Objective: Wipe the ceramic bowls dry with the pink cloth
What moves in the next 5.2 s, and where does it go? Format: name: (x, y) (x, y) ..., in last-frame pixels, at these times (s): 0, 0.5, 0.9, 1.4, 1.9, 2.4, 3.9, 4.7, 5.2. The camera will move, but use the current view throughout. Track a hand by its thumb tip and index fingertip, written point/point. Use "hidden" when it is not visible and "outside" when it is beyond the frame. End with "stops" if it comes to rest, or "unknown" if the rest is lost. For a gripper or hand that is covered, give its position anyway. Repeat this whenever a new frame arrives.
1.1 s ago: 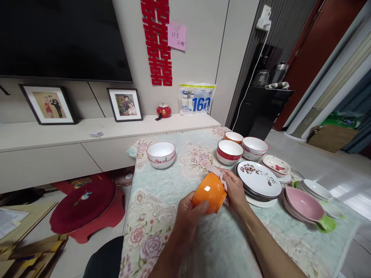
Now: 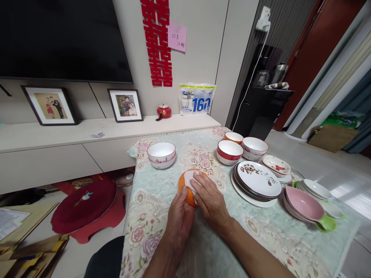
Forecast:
orange ceramic bowl: (190, 187) (193, 188) (193, 188) (210, 196) (213, 200) (201, 204) (213, 200) (213, 197) (210, 203)
pink cloth: (191, 178) (202, 181) (204, 186) (222, 191) (213, 193) (205, 196) (229, 190) (234, 199) (217, 185)
left hand: (189, 185)/(191, 177) (188, 185)/(189, 174) (188, 184)/(191, 176) (213, 201)/(213, 201) (204, 197)/(202, 204) (212, 205)/(206, 208) (211, 207)/(202, 208) (205, 204)/(202, 201) (215, 210)/(203, 208)
right hand: (198, 195)/(190, 182) (206, 186)/(201, 178) (203, 189)/(201, 186) (218, 177)/(213, 175) unknown

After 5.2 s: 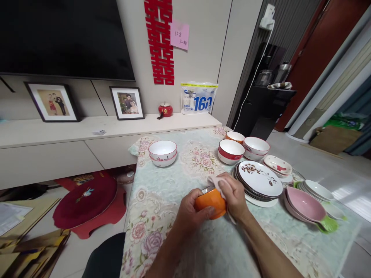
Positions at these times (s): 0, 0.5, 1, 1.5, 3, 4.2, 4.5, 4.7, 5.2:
pink cloth: (219, 184) (229, 186) (231, 190) (220, 190) (234, 202) (235, 203) (231, 194) (228, 188) (226, 187)
left hand: (216, 209)/(204, 207) (211, 207)/(202, 205) (213, 205)/(202, 204) (213, 207)/(206, 208) (203, 199)/(200, 197) (205, 203)/(202, 198) (211, 205)/(203, 202) (217, 210)/(205, 207) (214, 210)/(206, 209)
right hand: (219, 181)/(217, 186) (225, 170)/(220, 177) (225, 173)/(227, 186) (218, 180)/(211, 184) (228, 172)/(220, 176) (227, 170)/(221, 177) unknown

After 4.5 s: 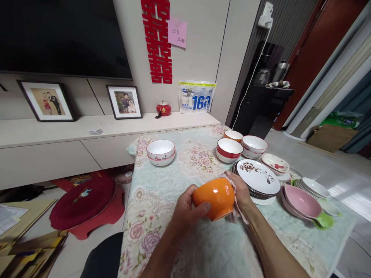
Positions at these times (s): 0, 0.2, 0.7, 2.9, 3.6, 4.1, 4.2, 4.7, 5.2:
orange ceramic bowl: (214, 198) (212, 200) (211, 197) (199, 184) (203, 193) (203, 186) (201, 183) (194, 181) (194, 180)
pink cloth: (229, 193) (226, 187) (224, 186) (197, 198) (204, 183) (211, 206) (207, 200) (208, 186) (204, 190)
left hand: (209, 203)/(201, 200) (214, 208)/(203, 205) (212, 208)/(204, 208) (193, 184)/(194, 185) (204, 189)/(202, 181) (207, 195)/(193, 177) (202, 191)/(190, 175) (195, 185)/(183, 174) (197, 186)/(181, 174)

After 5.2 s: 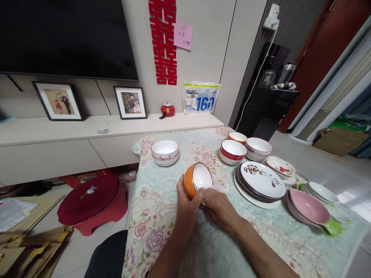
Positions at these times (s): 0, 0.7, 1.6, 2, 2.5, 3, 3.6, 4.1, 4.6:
orange ceramic bowl: (198, 181) (198, 182) (199, 182) (198, 180) (200, 184) (210, 190) (209, 192) (208, 198) (215, 194)
pink cloth: (208, 192) (203, 202) (207, 204) (200, 186) (198, 197) (233, 197) (222, 171) (218, 192) (226, 194)
left hand: (201, 187)/(185, 175) (196, 185)/(184, 172) (201, 187)/(185, 174) (199, 185)/(185, 172) (190, 181)/(190, 172) (189, 179)/(200, 178) (207, 196)/(198, 197) (217, 207)/(203, 207) (204, 196)/(203, 192)
right hand: (202, 202)/(195, 204) (199, 209)/(189, 201) (201, 202)/(197, 206) (204, 201)/(195, 201) (201, 204)/(197, 205) (226, 181)/(219, 175) (229, 183)/(220, 171) (219, 184)/(211, 181) unknown

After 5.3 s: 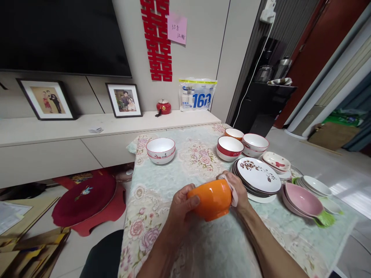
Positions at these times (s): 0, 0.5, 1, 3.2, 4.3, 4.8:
orange ceramic bowl: (210, 199) (196, 183) (197, 186) (230, 132) (235, 131) (235, 131)
pink cloth: (232, 192) (214, 205) (217, 202) (209, 188) (205, 194) (211, 192)
white bowl with pink rim: (161, 148) (161, 148) (161, 148) (161, 148) (192, 156) (189, 172)
left hand: (199, 197)/(194, 201) (175, 178)/(182, 170) (178, 175)/(189, 171) (205, 186)/(204, 187) (178, 172)/(186, 168) (185, 175)/(175, 169)
right hand: (226, 174)/(222, 184) (208, 179)/(207, 182) (216, 190)/(209, 182) (224, 129)/(223, 127) (194, 169)/(189, 172) (209, 180)/(210, 171)

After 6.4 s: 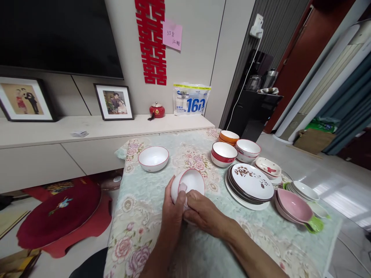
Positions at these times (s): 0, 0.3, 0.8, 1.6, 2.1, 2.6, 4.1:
pink cloth: (184, 193) (181, 196) (183, 197) (187, 190) (188, 186) (187, 193) (194, 196)
white bowl with pink rim: (188, 186) (183, 186) (188, 186) (185, 185) (185, 186) (186, 187) (202, 203)
left hand: (182, 186)/(175, 177) (172, 183)/(171, 178) (177, 186)/(175, 177) (183, 187)/(174, 175) (182, 187)/(172, 175) (183, 187)/(174, 176) (192, 194)/(195, 182)
right hand: (183, 212)/(187, 215) (188, 208)/(182, 204) (186, 213)/(179, 211) (195, 205)/(182, 206) (196, 202)/(183, 202) (193, 211)/(180, 209) (198, 198)/(191, 201)

